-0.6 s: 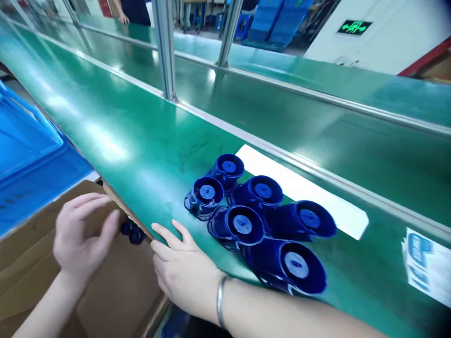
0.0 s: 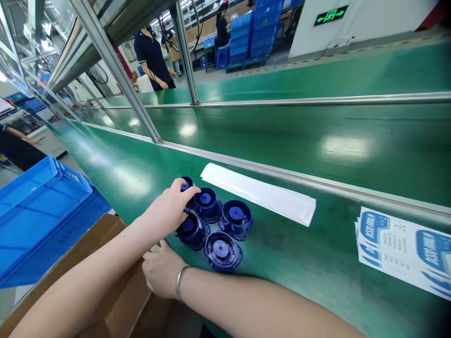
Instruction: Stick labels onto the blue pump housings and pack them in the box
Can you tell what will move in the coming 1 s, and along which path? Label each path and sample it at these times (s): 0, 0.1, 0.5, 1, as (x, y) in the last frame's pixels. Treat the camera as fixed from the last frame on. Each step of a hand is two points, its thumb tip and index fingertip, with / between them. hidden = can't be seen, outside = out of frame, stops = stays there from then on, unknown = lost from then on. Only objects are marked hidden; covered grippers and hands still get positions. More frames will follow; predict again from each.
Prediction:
left hand: (180, 213)/(198, 192) (179, 212)/(200, 195) (180, 209)/(198, 202) (185, 209)/(196, 204)

